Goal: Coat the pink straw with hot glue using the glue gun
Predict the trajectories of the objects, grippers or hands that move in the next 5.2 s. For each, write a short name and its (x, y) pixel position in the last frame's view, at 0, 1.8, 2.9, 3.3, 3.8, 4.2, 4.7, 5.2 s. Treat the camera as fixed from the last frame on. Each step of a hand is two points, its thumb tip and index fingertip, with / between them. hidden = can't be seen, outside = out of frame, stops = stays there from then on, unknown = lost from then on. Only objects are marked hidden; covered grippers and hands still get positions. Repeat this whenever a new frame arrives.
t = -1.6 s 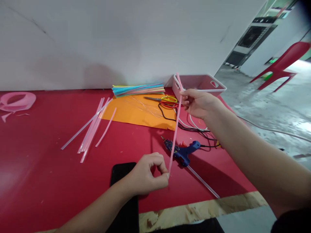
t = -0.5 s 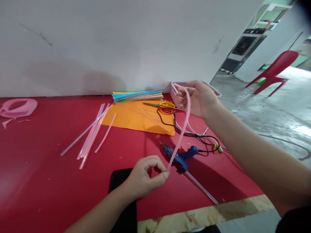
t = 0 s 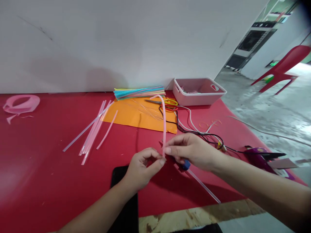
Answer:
long pink straw: (165, 123) (182, 127) (166, 167) (171, 173) (166, 177) (166, 180) (165, 169) (164, 176)
left hand: (165, 160)/(159, 165) (170, 188)/(168, 191) (171, 170)/(162, 176) (155, 147)/(155, 145) (155, 146)/(149, 146) (154, 148)/(148, 146) (169, 162)/(162, 161) (173, 173)/(161, 169)
right hand: (162, 153)/(164, 155) (178, 115)/(187, 122) (156, 138)/(171, 143) (153, 156)/(170, 156) (149, 169)/(165, 165) (152, 171)/(167, 166) (150, 149)/(165, 151) (152, 141)/(168, 145)

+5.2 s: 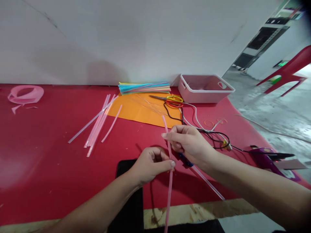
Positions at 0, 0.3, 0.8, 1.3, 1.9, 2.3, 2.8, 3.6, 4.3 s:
long pink straw: (172, 170) (172, 170) (176, 170) (162, 150) (165, 137) (167, 140) (163, 138) (155, 131) (147, 127)
blue hot glue gun: (186, 161) (186, 161) (186, 161) (186, 161) (186, 161) (186, 161) (186, 161) (186, 161) (206, 145)
left hand: (181, 167)/(167, 163) (182, 169)/(168, 166) (184, 177)/(170, 172) (163, 136)/(155, 145) (155, 124)/(155, 127) (157, 137)/(153, 137) (164, 144)/(170, 146) (164, 140)/(162, 142) (159, 134)/(154, 138)
right hand: (161, 135)/(176, 140) (161, 133)/(175, 136) (187, 89)/(200, 97) (173, 182)/(174, 181) (180, 180)/(186, 185) (184, 157)/(191, 165) (182, 156)/(188, 165) (183, 152)/(179, 150) (197, 149)/(192, 142)

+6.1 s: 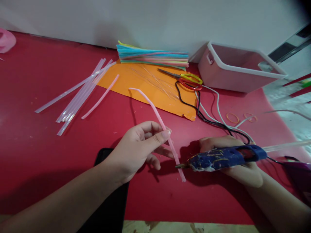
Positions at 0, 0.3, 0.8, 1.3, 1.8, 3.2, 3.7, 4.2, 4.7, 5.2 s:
long pink straw: (162, 124) (162, 124) (164, 126) (166, 128) (167, 129) (164, 127) (167, 128) (162, 128) (164, 128) (168, 131)
left hand: (172, 133)/(165, 137) (176, 133)/(165, 137) (181, 137)/(167, 141) (176, 139)/(171, 139) (178, 140)/(171, 141) (179, 141)/(168, 135) (180, 145)/(169, 137) (172, 132)/(159, 127) (173, 135)/(162, 128) (179, 142)/(166, 134)
right hand: (218, 165)/(205, 165) (218, 166)/(205, 165) (217, 166)/(201, 163) (216, 164)/(201, 163) (214, 162)/(201, 161) (219, 163)/(204, 162) (218, 164)/(202, 162) (223, 169)/(206, 165) (224, 169)/(207, 165) (221, 167)/(207, 167)

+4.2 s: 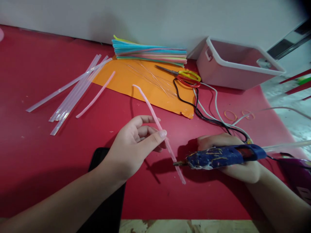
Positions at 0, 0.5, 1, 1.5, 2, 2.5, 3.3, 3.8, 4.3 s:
long pink straw: (159, 126) (161, 127) (165, 129) (166, 130) (167, 131) (166, 130) (167, 131) (155, 127) (154, 126)
left hand: (168, 131)/(156, 125) (170, 133)/(158, 126) (176, 140)/(162, 132) (180, 149)/(164, 134) (180, 148)/(166, 137) (177, 144)/(166, 135) (178, 147)/(169, 136) (174, 139)/(166, 135) (165, 130)/(160, 130)
right hand: (220, 167)/(203, 163) (221, 167)/(204, 163) (218, 166)/(204, 165) (220, 167)/(206, 165) (217, 165)/(204, 164) (218, 165)/(203, 163) (218, 165)/(203, 162) (224, 168)/(206, 162) (213, 161)/(204, 158)

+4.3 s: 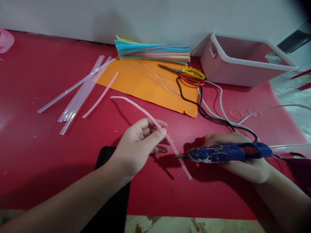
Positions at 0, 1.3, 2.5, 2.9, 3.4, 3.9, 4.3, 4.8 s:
long pink straw: (158, 126) (153, 119) (158, 120) (159, 123) (162, 127) (164, 127) (164, 127) (166, 129)
left hand: (169, 129)/(164, 129) (172, 131)/(164, 129) (176, 137)/(171, 134) (174, 133)/(167, 131) (175, 133)/(168, 130) (177, 136)/(172, 133) (178, 139)/(174, 135) (182, 145)/(176, 137)
right hand: (217, 160)/(208, 157) (215, 164)/(207, 160) (215, 166)/(205, 158) (225, 162)/(208, 156) (228, 167)/(212, 164) (229, 168)/(213, 165) (230, 169)/(212, 165) (228, 167)/(209, 164)

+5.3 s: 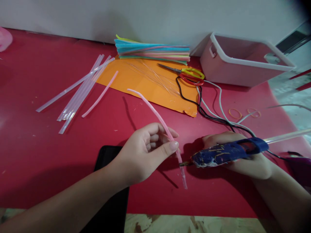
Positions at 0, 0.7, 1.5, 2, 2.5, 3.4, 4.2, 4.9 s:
long pink straw: (166, 129) (170, 135) (162, 128) (162, 128) (162, 127) (158, 122) (148, 116) (149, 118)
left hand: (182, 145)/(175, 138) (181, 146)/(176, 140) (172, 131)/(165, 129) (175, 133)/(166, 129) (176, 134)/(166, 130) (179, 136)/(168, 131) (165, 125)/(156, 123) (160, 122)/(153, 122)
right hand: (228, 166)/(208, 162) (228, 162)/(211, 158) (230, 167)/(213, 165) (224, 166)/(211, 165) (226, 167)/(212, 165) (221, 168)/(211, 164) (236, 172)/(212, 165) (228, 166)/(211, 163)

